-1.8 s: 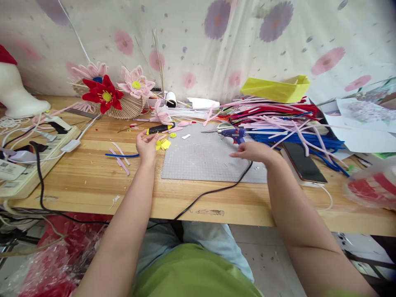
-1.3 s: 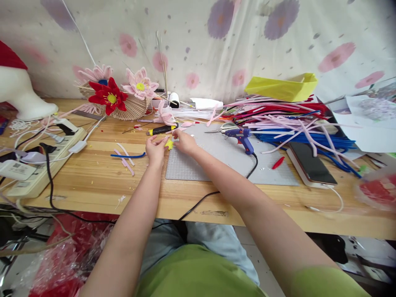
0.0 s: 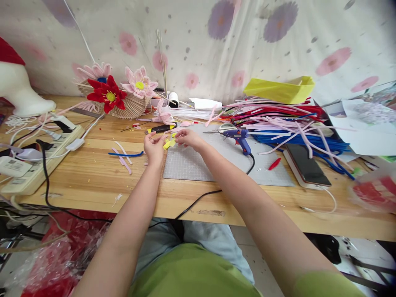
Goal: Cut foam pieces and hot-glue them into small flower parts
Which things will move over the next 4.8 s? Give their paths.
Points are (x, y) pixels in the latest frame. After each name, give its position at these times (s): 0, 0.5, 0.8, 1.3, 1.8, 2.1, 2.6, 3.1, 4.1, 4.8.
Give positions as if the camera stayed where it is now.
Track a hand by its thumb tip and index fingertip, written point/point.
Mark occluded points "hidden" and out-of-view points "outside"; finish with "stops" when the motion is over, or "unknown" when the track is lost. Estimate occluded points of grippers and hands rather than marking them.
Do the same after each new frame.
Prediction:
small yellow foam strip: (172, 142) (174, 143) (191, 138) (194, 145) (192, 146) stops
left hand: (165, 135)/(155, 133) (172, 139)/(163, 136) (177, 141)/(168, 135) (188, 147)/(181, 138) stops
right hand: (174, 142)/(176, 138) (177, 143)/(176, 139) (191, 139)/(193, 136) (195, 145)/(201, 144) (194, 147)/(199, 145) (194, 148)/(199, 145) (193, 146)/(199, 145) (192, 145)/(200, 145) (187, 149)/(191, 145) (190, 148)/(193, 144)

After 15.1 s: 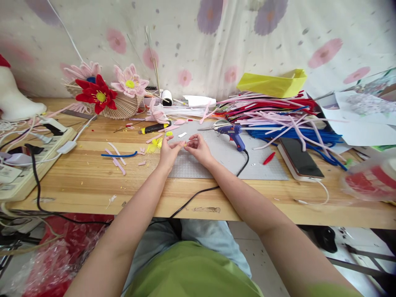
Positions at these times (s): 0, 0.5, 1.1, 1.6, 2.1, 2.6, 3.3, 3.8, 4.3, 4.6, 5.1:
blue hot glue gun: (233, 132) (233, 132) (233, 132) (233, 132) (232, 132) (229, 126) (206, 141) (206, 141) (206, 140) (218, 130) (228, 132)
right hand: (183, 147)/(190, 140) (183, 148)/(189, 141) (183, 147)/(191, 140) (184, 148)/(190, 141) (236, 143)/(246, 142) (218, 130)/(218, 134) (196, 148)/(203, 149) (197, 147)/(204, 149) (197, 147)/(204, 148) (209, 134)/(215, 142) (220, 136)/(225, 138)

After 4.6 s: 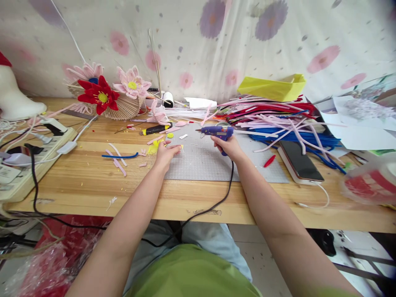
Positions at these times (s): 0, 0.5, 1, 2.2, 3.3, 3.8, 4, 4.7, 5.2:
blue hot glue gun: (220, 133) (230, 134) stops
small yellow foam strip: (183, 146) (182, 146) (183, 145) (186, 146) (183, 145) (185, 146) (186, 146) (175, 142) (152, 134)
left hand: (182, 146)/(170, 142) (180, 146)/(169, 142) (183, 145)/(172, 142) (186, 146)/(175, 142) (183, 143)/(170, 138) (185, 145)/(170, 139) (186, 146)/(171, 141) (178, 141)/(165, 137) (153, 131)/(143, 133)
right hand: (211, 136)/(216, 144) (221, 138)/(226, 140) (223, 158)/(232, 155) (184, 152)/(192, 143) (184, 152)/(191, 145) (185, 149)/(189, 145) (190, 141)/(193, 143) (186, 149)/(185, 154) (199, 140)/(204, 142)

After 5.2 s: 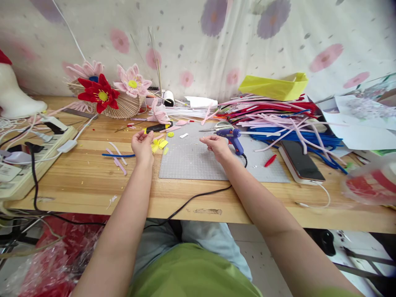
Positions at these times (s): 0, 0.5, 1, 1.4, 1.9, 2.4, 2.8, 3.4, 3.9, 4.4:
small yellow foam strip: (152, 133) (153, 134) (164, 134) (154, 136) (152, 132) (148, 134) (139, 133) hidden hidden hidden
left hand: (153, 130)/(143, 132) (154, 130)/(146, 132) (163, 136)/(159, 133) (155, 139)/(153, 132) (152, 133)/(150, 131) (149, 136)/(147, 130) (138, 134)/(136, 128) (139, 134)/(124, 125) (184, 137)/(185, 127) (181, 137)/(184, 129)
right hand: (199, 139)/(204, 142) (195, 137)/(194, 142) (192, 139)/(189, 139) (195, 145)/(195, 144) (203, 141)/(201, 140) (202, 142)/(201, 143) (203, 138)/(201, 142) (192, 133)/(190, 130) (190, 134)/(189, 131) (192, 136)/(191, 131)

